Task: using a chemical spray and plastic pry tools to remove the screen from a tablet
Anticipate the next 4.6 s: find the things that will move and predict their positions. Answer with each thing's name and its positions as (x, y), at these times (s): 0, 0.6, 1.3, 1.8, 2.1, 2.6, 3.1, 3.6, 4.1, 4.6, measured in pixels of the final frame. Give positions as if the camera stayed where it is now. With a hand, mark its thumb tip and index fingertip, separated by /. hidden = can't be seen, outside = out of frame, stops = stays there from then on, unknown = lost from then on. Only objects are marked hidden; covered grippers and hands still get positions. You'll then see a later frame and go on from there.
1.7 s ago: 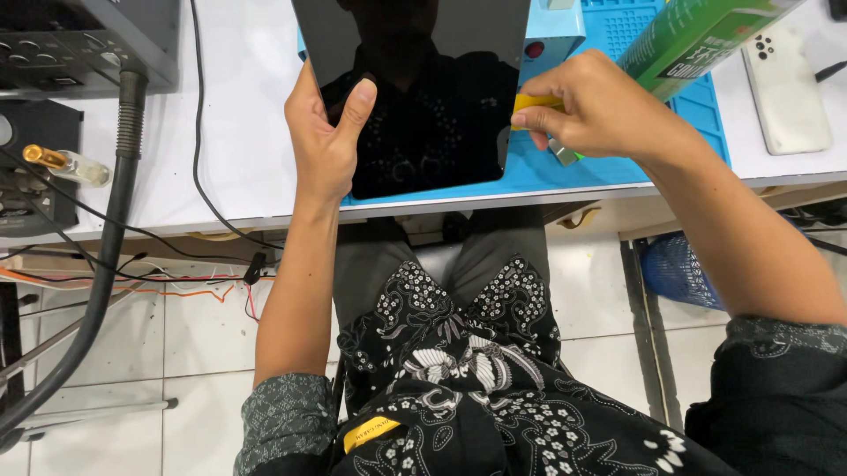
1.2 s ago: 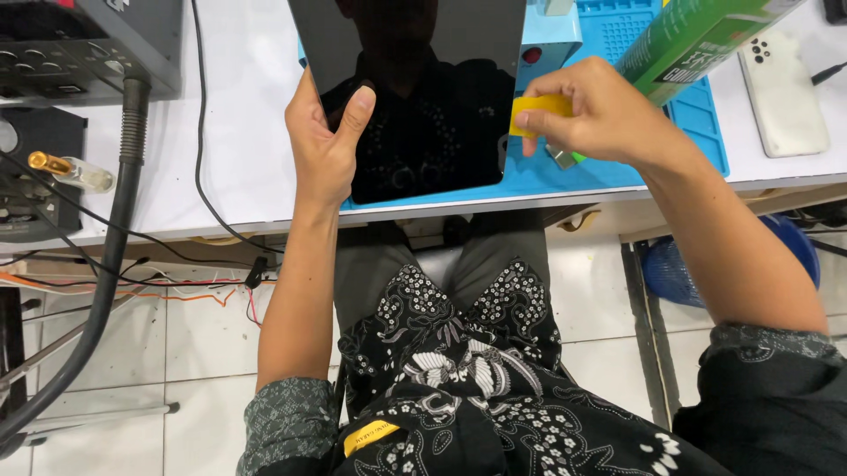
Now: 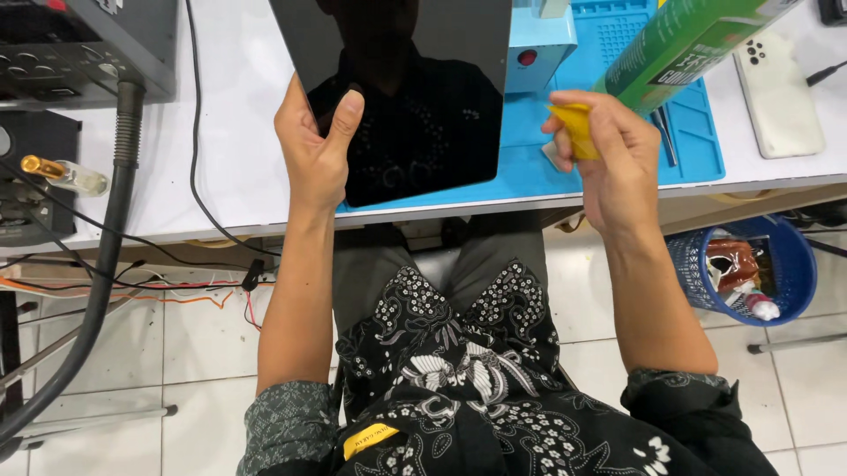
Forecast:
yellow plastic pry card: (577, 128) (543, 98) (533, 99) (528, 105) (528, 105) (541, 88) (536, 78) (532, 100) (528, 109) (526, 118)
left hand: (355, 91)/(345, 57) (355, 93)/(342, 61) (353, 95)/(343, 62) (355, 96)/(345, 71) stops
right hand: (585, 113)/(556, 99) (525, 90)/(521, 101) (522, 82)/(514, 98) (516, 84)/(516, 109) (510, 83)/(512, 98) (517, 71)/(518, 85) (521, 71)/(526, 96) (513, 102)/(525, 119) (505, 113)/(525, 133) (506, 125)/(524, 146)

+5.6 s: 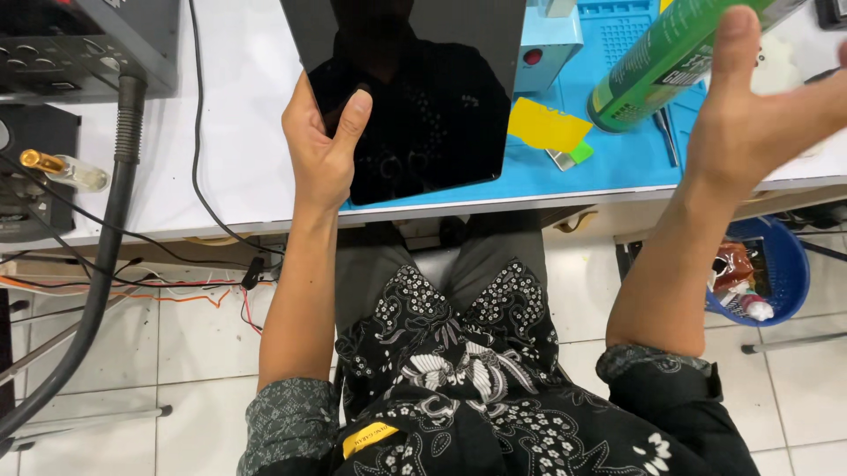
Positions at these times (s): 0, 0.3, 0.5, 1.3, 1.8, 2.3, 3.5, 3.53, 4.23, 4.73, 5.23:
black tablet: (409, 74) (408, 73) (405, 72) (406, 64) (406, 68) (403, 72) (371, 76) (371, 75) (347, 70) (398, 66) (397, 72)
yellow plastic pry card: (548, 127) (548, 125) (545, 124) (545, 127) (545, 126) (543, 124) (534, 92) (535, 92) (519, 69) (537, 121) (523, 120)
green spray can: (679, 53) (682, 53) (720, 123) (582, 223) (578, 221) (576, 217) (567, 201) (567, 200) (714, 41) (720, 44) (720, 44)
left hand: (363, 94)/(353, 60) (361, 92)/(351, 60) (360, 91)/(350, 60) (362, 93)/(355, 67) (363, 93)/(358, 67) (361, 96)/(351, 65) (333, 100)/(323, 73) (333, 100)/(323, 74) (326, 100)/(303, 75) (358, 85)/(340, 53) (360, 85)/(345, 53)

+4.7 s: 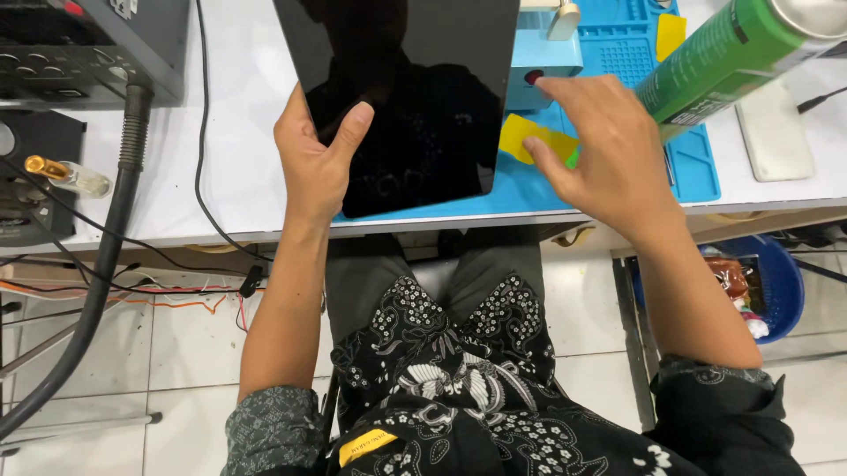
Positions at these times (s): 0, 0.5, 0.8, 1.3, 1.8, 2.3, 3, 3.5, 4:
yellow plastic pry card: (537, 140) (524, 139) (524, 138) (523, 138) (522, 142) (521, 147) (521, 152) stops
right hand: (539, 128)/(545, 86) (506, 144)/(514, 169) (504, 145)/(525, 169) (503, 150)/(530, 175) (503, 154)/(530, 179) (502, 158)/(530, 183) (503, 164)/(529, 188) (500, 165)/(527, 190) (502, 160)/(509, 185)

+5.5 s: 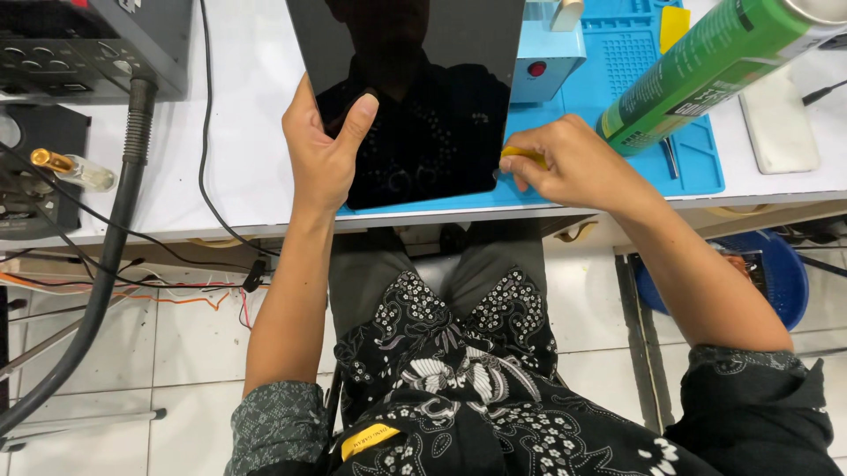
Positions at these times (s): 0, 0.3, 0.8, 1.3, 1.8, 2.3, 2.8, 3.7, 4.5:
yellow plastic pry card: (525, 155) (525, 155) (524, 158) (523, 161) (522, 164) (520, 168) (524, 169) (519, 190) (522, 204)
right hand: (504, 161)/(521, 186) (505, 164)/(521, 187) (504, 166)/(523, 190) (503, 170)/(521, 192) (503, 172)/(524, 195) (501, 175)/(530, 196) (502, 178)/(534, 185) stops

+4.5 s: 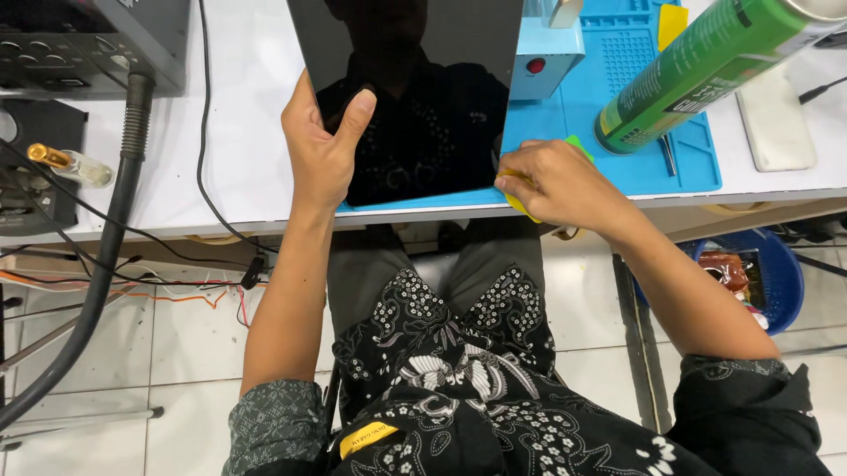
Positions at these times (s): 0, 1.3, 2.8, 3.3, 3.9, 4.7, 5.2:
black tablet: (408, 77) (370, 69) (371, 67) (372, 70) (355, 66) (347, 65) (347, 65)
yellow plastic pry card: (520, 201) (527, 184) (532, 164) (538, 163) (534, 172) (537, 153) (536, 150)
left hand: (368, 90)/(352, 51) (325, 86)/(322, 78) (327, 85)/(323, 78) (331, 94)/(328, 86) (325, 102)/(318, 84) stops
right hand: (500, 180)/(523, 195) (512, 158)/(502, 178) (515, 152)/(505, 173) (518, 153)/(513, 179) (519, 152)/(509, 174) (520, 146)/(512, 171) (519, 152)/(516, 178)

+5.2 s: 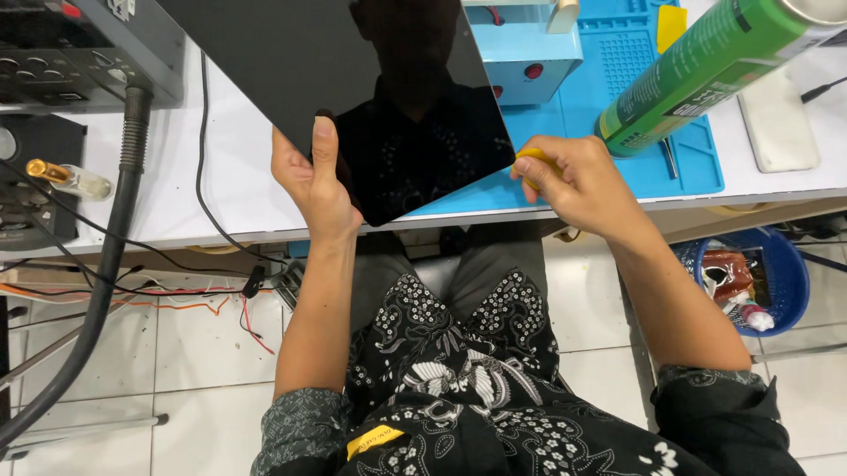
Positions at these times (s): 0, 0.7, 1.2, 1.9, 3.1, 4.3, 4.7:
black tablet: (343, 78) (335, 75) (330, 72) (318, 156) (326, 175) (311, 168) (304, 164)
yellow plastic pry card: (535, 157) (532, 164) (540, 167) (537, 150) (524, 129) (528, 128) (529, 140)
green spray can: (715, 65) (715, 65) (715, 65) (709, 66) (582, 236) (705, 58) (694, 62)
left hand: (317, 114)/(313, 102) (309, 111)/(305, 100) (309, 116)/(305, 105) (306, 219)/(281, 199) (316, 228)/(298, 222) (298, 219)/(287, 233) (289, 216)/(271, 208)
right hand: (517, 160)/(515, 186) (511, 154)/(503, 179) (520, 152)/(512, 168) (712, 37)/(817, 1) (538, 208)/(568, 122) (743, 2)/outside (719, 96)/(807, 72)

